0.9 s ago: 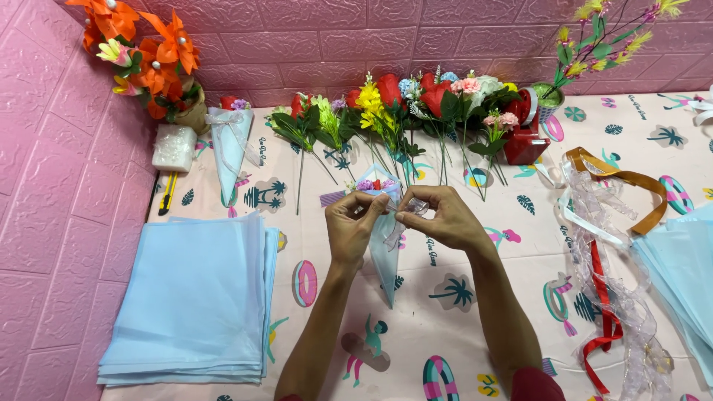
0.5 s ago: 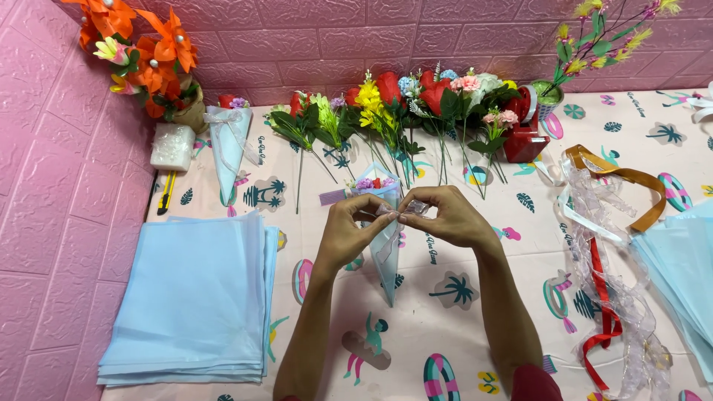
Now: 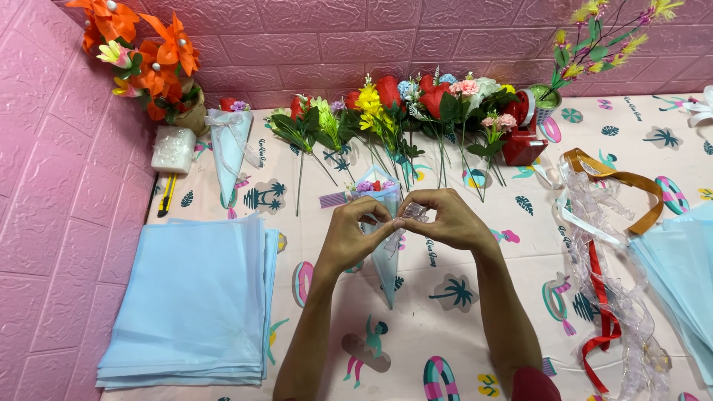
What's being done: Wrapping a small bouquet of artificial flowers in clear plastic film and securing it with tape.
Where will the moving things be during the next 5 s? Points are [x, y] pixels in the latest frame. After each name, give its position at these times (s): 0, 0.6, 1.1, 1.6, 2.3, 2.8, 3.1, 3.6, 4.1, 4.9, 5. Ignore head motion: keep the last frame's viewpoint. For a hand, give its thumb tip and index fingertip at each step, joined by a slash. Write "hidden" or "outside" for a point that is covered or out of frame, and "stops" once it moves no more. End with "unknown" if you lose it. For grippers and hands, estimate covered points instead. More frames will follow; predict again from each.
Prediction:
sheer pale pink ribbon: [402, 219] [401, 230] [402, 214] [396, 215] [394, 214] [392, 207] [391, 209] [391, 202] [383, 195] [376, 196] [376, 198]
left hand: [402, 223]/[393, 225] [387, 220]/[383, 231] [402, 239]/[394, 224] [388, 213]/[376, 188] [381, 208]/[362, 194] [382, 204]/[365, 204] [379, 202]/[364, 201] [373, 209]/[355, 178] [378, 194]/[378, 175] [384, 199]/[376, 194] [386, 198]/[377, 192]
right hand: [396, 222]/[396, 217] [395, 235]/[395, 235] [403, 217]/[405, 219] [395, 220]/[397, 222] [393, 219]/[394, 221] [394, 213]/[391, 207] [394, 216]/[394, 214] [396, 208]/[396, 205] [397, 199]/[396, 186] [385, 214]/[392, 206] [386, 218]/[392, 205]

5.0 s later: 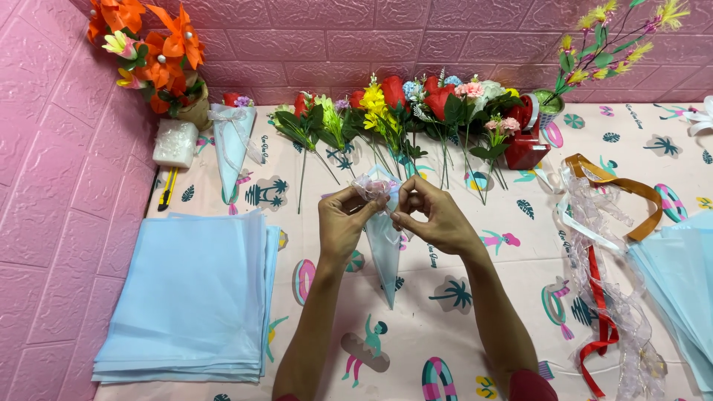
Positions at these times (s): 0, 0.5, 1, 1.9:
sheer pale pink ribbon: [382, 198] [397, 217] stops
left hand: [392, 198]/[383, 192] [407, 221]/[400, 214] [404, 218]/[398, 212] [398, 221]/[396, 212]
right hand: [391, 218]/[398, 205] [403, 209]/[400, 207] [400, 195]/[400, 200] [408, 202]/[408, 209]

